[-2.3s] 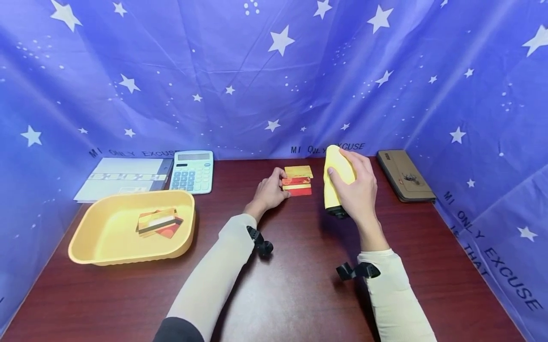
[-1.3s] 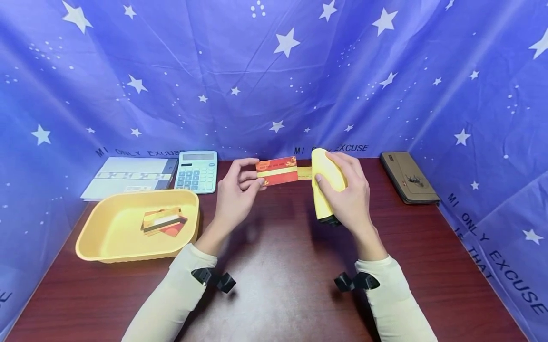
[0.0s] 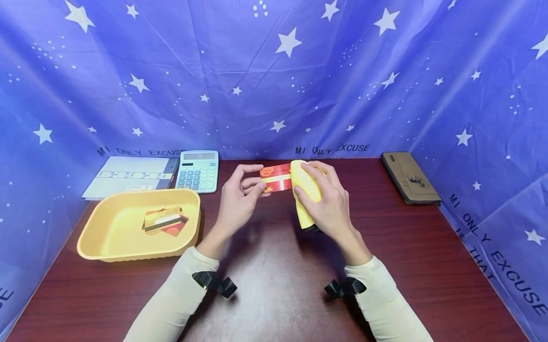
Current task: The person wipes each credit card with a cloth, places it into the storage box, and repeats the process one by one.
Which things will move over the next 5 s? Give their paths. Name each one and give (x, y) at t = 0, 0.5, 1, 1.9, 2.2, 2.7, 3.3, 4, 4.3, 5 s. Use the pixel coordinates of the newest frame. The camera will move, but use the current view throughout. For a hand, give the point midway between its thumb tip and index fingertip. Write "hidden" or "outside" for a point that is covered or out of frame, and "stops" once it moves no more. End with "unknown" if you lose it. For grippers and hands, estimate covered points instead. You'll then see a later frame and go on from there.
red credit card: (279, 178) (276, 182) (271, 186) (278, 185) (281, 182) (278, 178) (277, 176) (277, 173) (276, 179) (274, 177)
folded yellow cloth: (306, 194) (297, 199) (289, 204) (302, 197) (310, 192) (315, 190) (316, 191) (314, 191) (316, 190) (319, 189)
right hand: (302, 177) (292, 183) (282, 190) (298, 179) (308, 174) (313, 172) stops

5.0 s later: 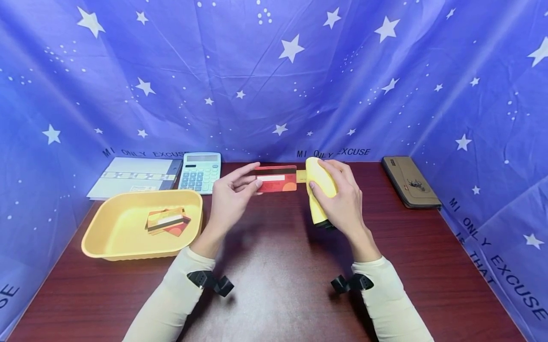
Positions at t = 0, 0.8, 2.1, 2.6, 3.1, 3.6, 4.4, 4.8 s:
red credit card: (276, 179) (279, 180) (276, 189) (284, 185) (281, 180) (268, 178) (189, 192) (169, 202)
folded yellow cloth: (320, 191) (308, 196) (294, 204) (311, 194) (317, 192) stops
left hand: (264, 173) (268, 176) (278, 183) (275, 182) (266, 176) (250, 171) (172, 186) (154, 195)
right hand: (319, 173) (306, 179) (289, 189) (308, 177) (316, 173) stops

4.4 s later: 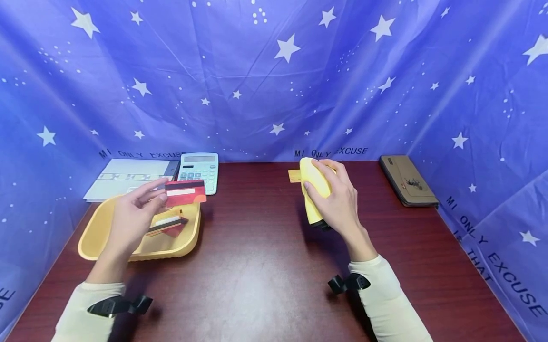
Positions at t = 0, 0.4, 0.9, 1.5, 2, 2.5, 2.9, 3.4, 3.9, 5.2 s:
red credit card: (185, 193) (165, 203) (164, 212) (171, 222) stops
yellow credit card: (295, 176) (295, 176) (295, 176) (295, 176) (295, 176) (295, 176) (295, 176) (304, 172) (299, 172) (276, 176)
folded yellow cloth: (314, 191) (315, 192) (317, 191) (331, 185) (341, 183) (346, 181) (349, 180) (349, 180) (347, 181) (316, 191)
left hand: (169, 186) (151, 196) (148, 203) (162, 194) (232, 171) (280, 169) (294, 173) (298, 175) (296, 176) (256, 178)
right hand: (313, 173) (314, 173) (315, 172) (332, 167) (342, 163) (348, 162) (351, 161) (352, 161) (349, 162) (316, 173)

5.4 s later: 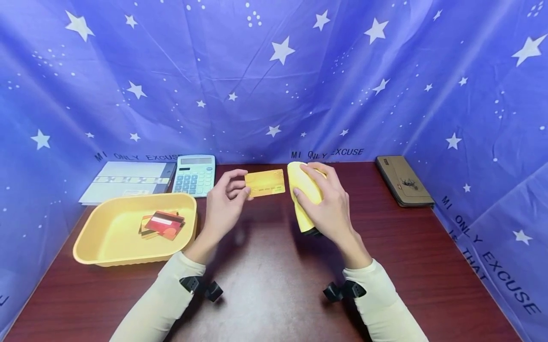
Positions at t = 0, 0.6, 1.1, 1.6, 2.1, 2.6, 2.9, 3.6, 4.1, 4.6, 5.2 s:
yellow credit card: (265, 183) (268, 186) (266, 191) (262, 194) (269, 193) (266, 184) (264, 181) (262, 184) (260, 178) stops
folded yellow cloth: (303, 197) (296, 201) (287, 208) (280, 210) (292, 202) (304, 196) stops
left hand: (252, 182) (258, 184) (263, 188) (265, 190) (263, 189) (251, 181) (250, 181) (247, 180) (247, 179) (245, 180) (247, 175)
right hand: (302, 179) (291, 184) (280, 191) (275, 197) (288, 186) (302, 178) stops

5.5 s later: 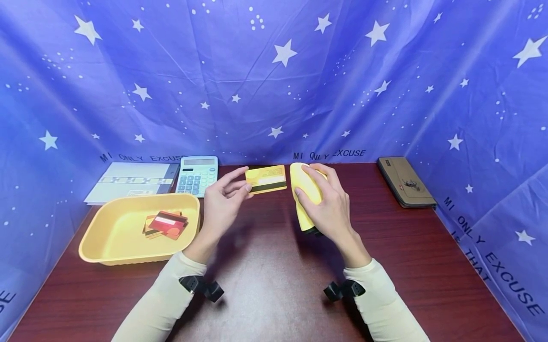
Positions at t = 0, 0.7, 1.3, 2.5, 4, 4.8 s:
yellow credit card: (266, 180) (270, 184) (268, 189) (272, 190) (173, 197) (166, 215)
folded yellow cloth: (305, 197) (298, 200) (289, 207) (297, 201) (312, 193) (311, 194)
left hand: (252, 177) (258, 181) (266, 186) (265, 186) (158, 193) (153, 208)
right hand: (303, 179) (294, 184) (282, 192) (294, 184) (310, 175) (309, 176)

